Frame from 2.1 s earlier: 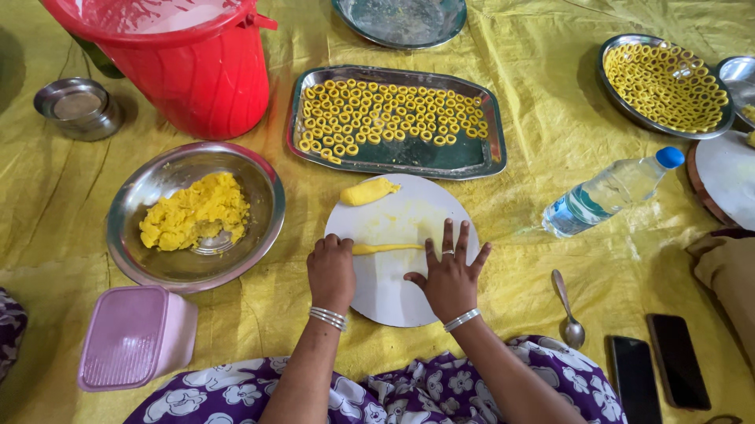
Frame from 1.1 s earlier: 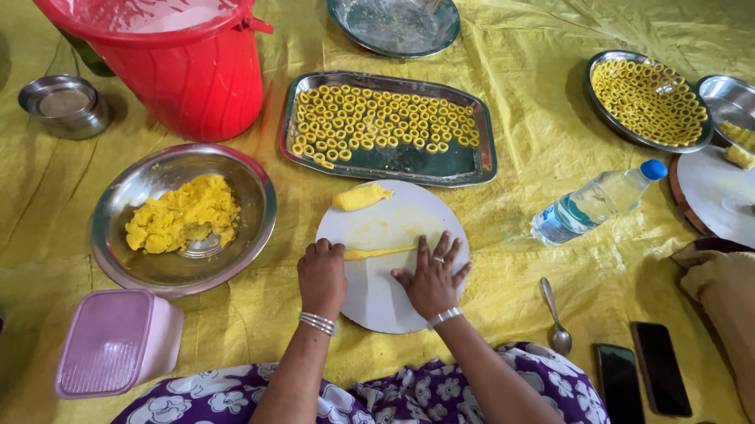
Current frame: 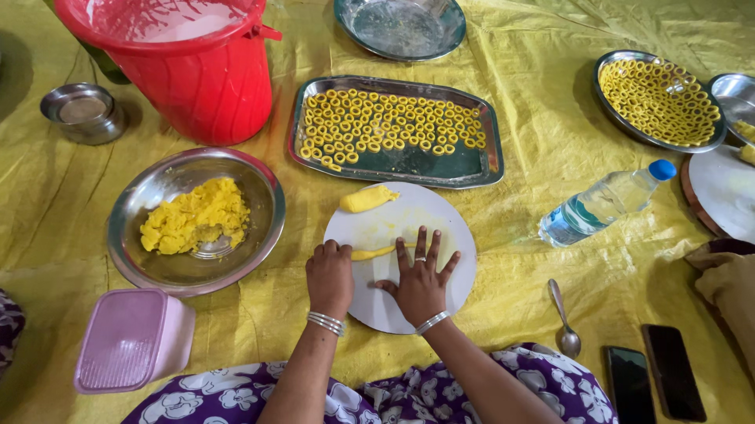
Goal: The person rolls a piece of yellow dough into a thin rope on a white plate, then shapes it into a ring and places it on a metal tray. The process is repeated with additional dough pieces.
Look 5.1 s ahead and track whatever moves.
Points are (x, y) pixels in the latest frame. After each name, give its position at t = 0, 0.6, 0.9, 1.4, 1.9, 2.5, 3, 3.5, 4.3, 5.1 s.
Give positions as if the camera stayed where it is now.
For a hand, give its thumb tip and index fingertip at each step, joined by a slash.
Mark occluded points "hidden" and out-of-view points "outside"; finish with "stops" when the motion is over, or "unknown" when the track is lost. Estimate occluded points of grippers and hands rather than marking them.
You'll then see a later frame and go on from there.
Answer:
right hand: (374, 286)/(402, 242) (380, 288)/(409, 247) (384, 286)/(410, 244) (394, 293)/(421, 250) (392, 299)/(418, 251) (393, 299)/(423, 252) (405, 295)/(434, 253) (412, 284)/(444, 249) (410, 272)/(436, 236) (401, 286)/(426, 246)

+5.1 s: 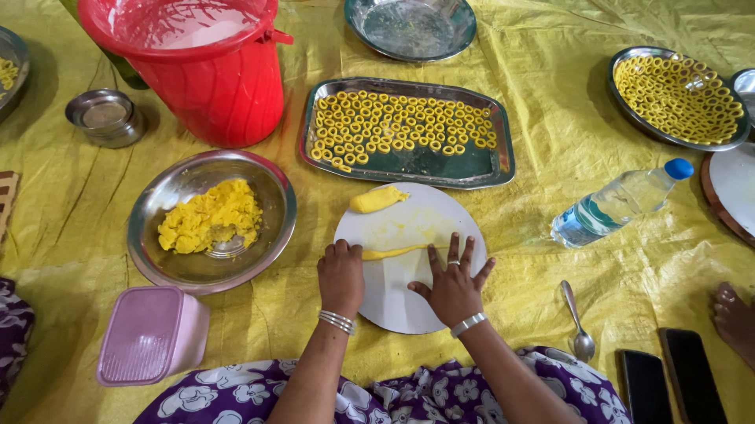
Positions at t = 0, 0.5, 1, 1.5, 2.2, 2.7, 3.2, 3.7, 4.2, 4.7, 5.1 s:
right hand: (409, 284)/(433, 244) (403, 285)/(430, 239) (385, 299)/(407, 244) (379, 303)/(404, 254) (373, 285)/(398, 242) (374, 285)/(402, 241) (375, 282)/(402, 233) (376, 273)/(401, 227) (393, 293)/(417, 244) (381, 294)/(408, 242) (380, 303)/(409, 251)

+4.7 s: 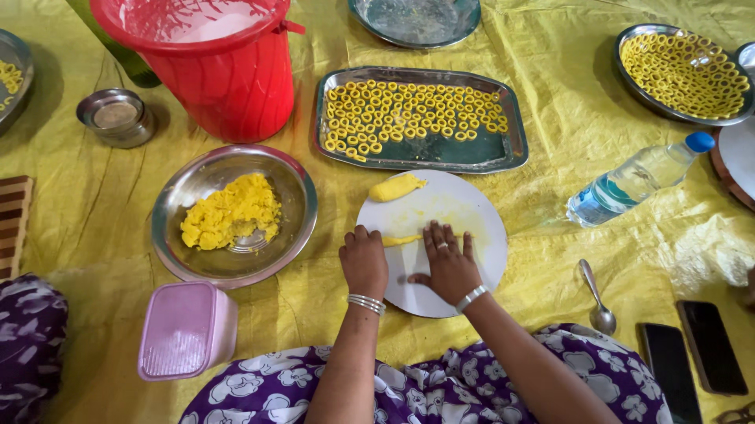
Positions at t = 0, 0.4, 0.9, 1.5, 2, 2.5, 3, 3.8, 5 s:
right hand: (407, 279)/(430, 227) (406, 289)/(432, 236) (402, 289)/(427, 237) (415, 288)/(444, 235) (413, 283)/(442, 236) (417, 274)/(442, 229) (423, 281)/(447, 235) (420, 272)/(450, 227) (441, 263)/(467, 226)

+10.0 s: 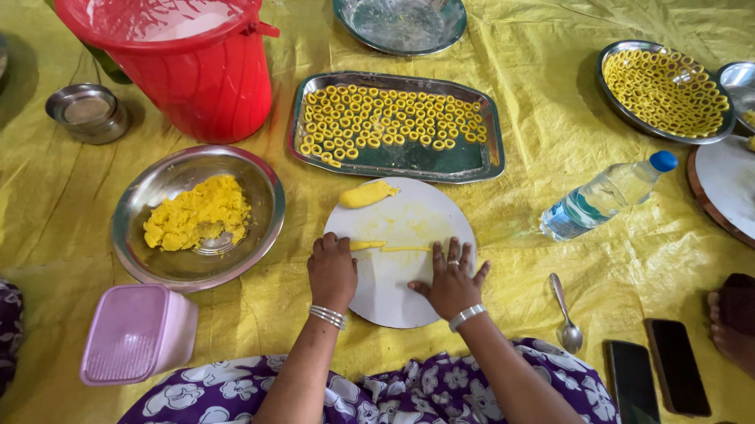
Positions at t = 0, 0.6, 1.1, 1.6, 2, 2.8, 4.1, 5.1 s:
right hand: (408, 285)/(439, 243) (387, 297)/(419, 249) (385, 292)/(416, 246) (392, 298)/(420, 253) (397, 285)/(425, 240) (413, 299)/(445, 257) (422, 285)/(453, 246) (363, 308)/(382, 259)

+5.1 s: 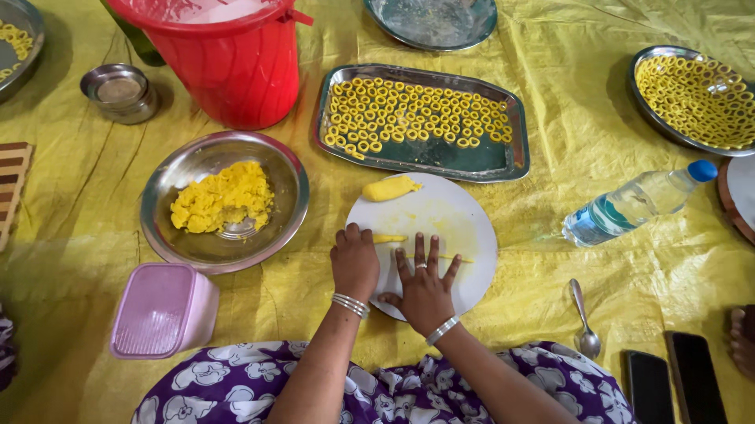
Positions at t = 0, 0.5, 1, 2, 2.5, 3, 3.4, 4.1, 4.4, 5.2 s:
right hand: (379, 298)/(400, 251) (379, 299)/(398, 251) (377, 297)/(398, 250) (383, 293)/(409, 246) (383, 292)/(409, 244) (387, 293)/(413, 246) (394, 298)/(416, 253) (388, 286)/(415, 239) (398, 298)/(422, 254) (407, 278)/(431, 236)

